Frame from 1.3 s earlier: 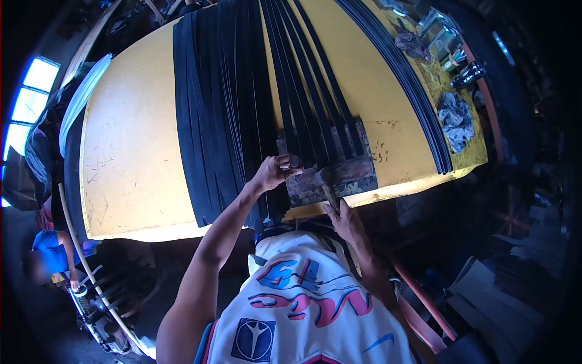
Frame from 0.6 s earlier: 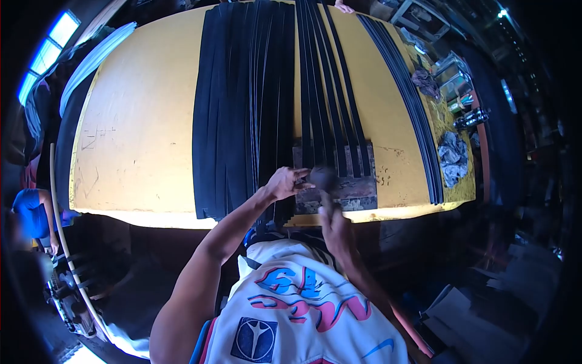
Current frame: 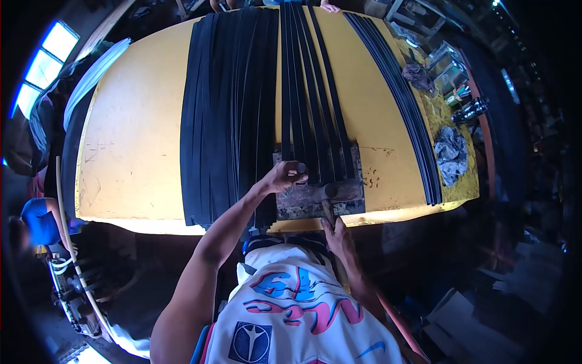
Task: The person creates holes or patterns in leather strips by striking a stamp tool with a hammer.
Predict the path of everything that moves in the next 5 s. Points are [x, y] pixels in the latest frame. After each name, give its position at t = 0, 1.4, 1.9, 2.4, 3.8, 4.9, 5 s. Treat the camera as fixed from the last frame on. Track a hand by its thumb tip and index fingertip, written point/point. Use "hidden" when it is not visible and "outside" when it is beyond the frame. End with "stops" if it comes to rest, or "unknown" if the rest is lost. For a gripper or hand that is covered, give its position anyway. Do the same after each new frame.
wooden-handled hammer: [328, 210] [331, 212] [374, 218] [350, 212] [348, 207] stops
small metal stamp tool: [301, 170] [301, 174] [300, 180] [312, 199] [300, 173] stops
left hand: [308, 178]/[307, 174] [306, 184]/[307, 177] [305, 190]/[304, 177] [302, 205]/[302, 191] [309, 180]/[307, 176] [306, 183]/[305, 177] [305, 184]/[305, 177]
right hand: [324, 220]/[331, 227] [327, 222]/[334, 227] [342, 217]/[337, 223] [342, 212]/[350, 207] [345, 216]/[351, 224] [343, 218]/[351, 225] [341, 222]/[350, 220]

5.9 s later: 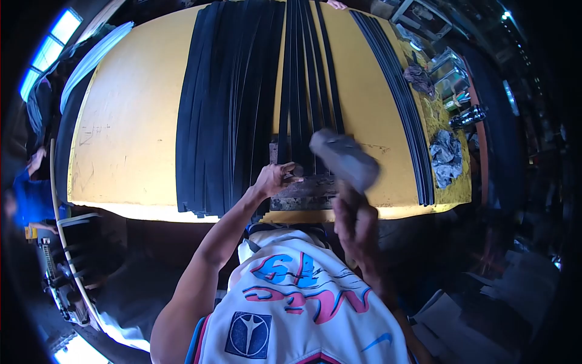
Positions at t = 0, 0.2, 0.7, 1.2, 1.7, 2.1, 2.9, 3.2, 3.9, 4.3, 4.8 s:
wooden-handled hammer: [349, 187] [339, 193] [345, 197] [342, 201] [343, 201] [342, 202] [342, 198] [452, 224] [346, 204] stops
small metal stamp tool: [296, 171] [296, 173] [306, 197] [311, 163] [309, 163] [311, 164] [310, 171] [309, 173] [324, 161] stops
left hand: [301, 181]/[297, 169] [300, 181]/[297, 168] [313, 209]/[312, 203] [317, 171]/[313, 167] [315, 172]/[313, 167] [316, 173]/[314, 168] [314, 180]/[313, 171] [313, 181]/[312, 167] [330, 169]/[327, 165] stops
right hand: [335, 203]/[339, 201] [321, 203]/[331, 204] [339, 204]/[346, 214] [338, 208]/[345, 216] [339, 208]/[347, 216] [338, 209]/[345, 216] [338, 208]/[347, 215] [421, 218]/[402, 206] [344, 211]/[350, 220] [345, 212]/[352, 220] [342, 216]/[349, 219]

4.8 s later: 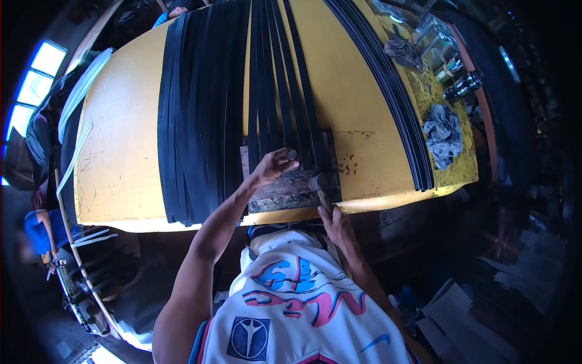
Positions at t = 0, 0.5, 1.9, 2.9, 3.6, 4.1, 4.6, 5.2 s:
wooden-handled hammer: [324, 200] [360, 190] [334, 197] [325, 190] [343, 197] [340, 199] [345, 195] [341, 192]
small metal stamp tool: [292, 156] [291, 167] [308, 155] [299, 173] [320, 151] [322, 151] [324, 159] [319, 171]
left hand: [298, 165]/[297, 160] [297, 175]/[295, 164] [314, 164]/[311, 159] [305, 177]/[311, 162] [326, 158]/[322, 155] [327, 159]/[323, 155] [326, 168]/[326, 159] [318, 171]/[322, 157]
right hand: [320, 213]/[331, 214] [334, 205]/[334, 198] [330, 210]/[341, 212] [319, 200]/[331, 204] [340, 207]/[348, 216] [339, 215]/[338, 203] [340, 211]/[345, 205] [333, 197]/[345, 198]

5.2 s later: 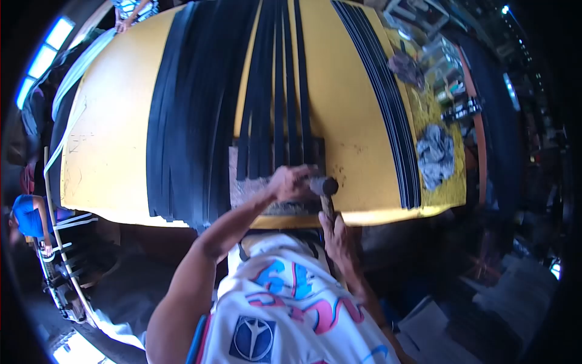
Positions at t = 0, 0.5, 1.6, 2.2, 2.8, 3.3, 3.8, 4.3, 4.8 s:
wooden-handled hammer: [327, 206] [379, 180] [380, 188] stops
small metal stamp tool: [306, 181] [350, 200] [352, 189] stops
bundle of black leather strips: [275, 84] [275, 84] [271, 71] [272, 72] [272, 76] [273, 74] [286, 82] [354, 146] [389, 106]
left hand: [306, 180]/[311, 167] [357, 199]/[349, 198] [238, 160]/[234, 149] [251, 137]/[237, 129] [266, 127]/[261, 125] [263, 112]/[269, 119] [278, 72]/[298, 73] [319, 51]/[334, 55] [409, 42]/[408, 44]
right hand: [319, 211]/[331, 211] [375, 185]/[382, 184] [303, 138]/[314, 131] [281, 133]/[297, 126] [269, 134]/[279, 136] [264, 130]/[274, 126] [286, 151]/[301, 131] [408, 283]/[413, 267] [413, 264]/[413, 259]

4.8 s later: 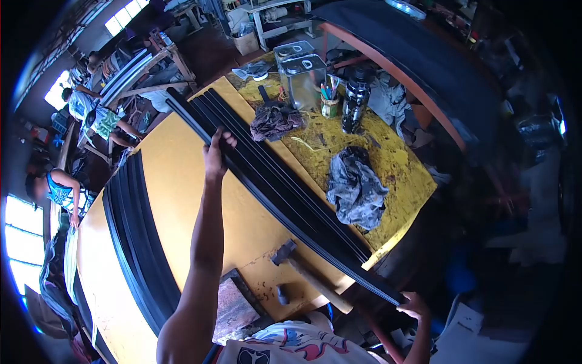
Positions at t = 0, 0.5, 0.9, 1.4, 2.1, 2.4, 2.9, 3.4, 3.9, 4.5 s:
bundle of black leather strips: [264, 198] [272, 182] [274, 172] [267, 174] [262, 173] stops
left hand: [219, 131]/[224, 129] [243, 138]/[222, 138] [237, 142]/[223, 141] [265, 192]/[252, 182] [207, 281]/[198, 274] [189, 305]/[185, 298] [166, 334]/[167, 327] [177, 341]/[177, 336] [185, 354]/[181, 352] [185, 340]/[182, 336]
right hand: [397, 308]/[398, 300] [394, 280]/[396, 272] [377, 273]/[379, 269] [343, 242]/[338, 233] [372, 243]/[372, 238] [362, 239]/[364, 235] [298, 282]/[302, 271] [278, 285]/[278, 276] [210, 316]/[206, 311] [182, 335]/[179, 325]

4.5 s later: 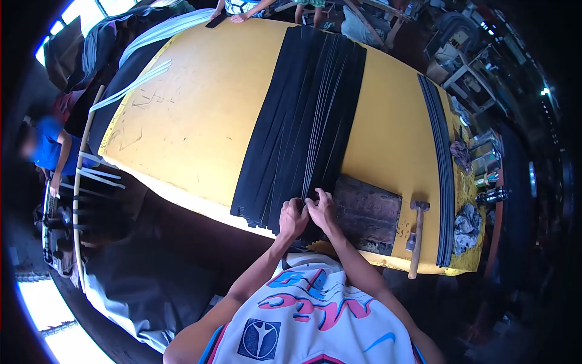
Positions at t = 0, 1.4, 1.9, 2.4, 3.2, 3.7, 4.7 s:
bundle of black leather strips: [318, 136] [320, 129] [339, 136] [380, 188] [397, 182] [382, 151] [383, 147]
left hand: [306, 208]/[298, 200] [308, 202]/[304, 197] [339, 133]/[356, 140] [356, 114]/[368, 118] [392, 123]/[387, 105] [362, 194]/[364, 204] [374, 172]/[371, 174]
right hand: [308, 200]/[318, 189] [308, 188]/[312, 190] [341, 204]/[352, 189] [380, 348]/[385, 344] [374, 273]/[374, 272] [368, 203]/[367, 201] [381, 182]/[385, 178]

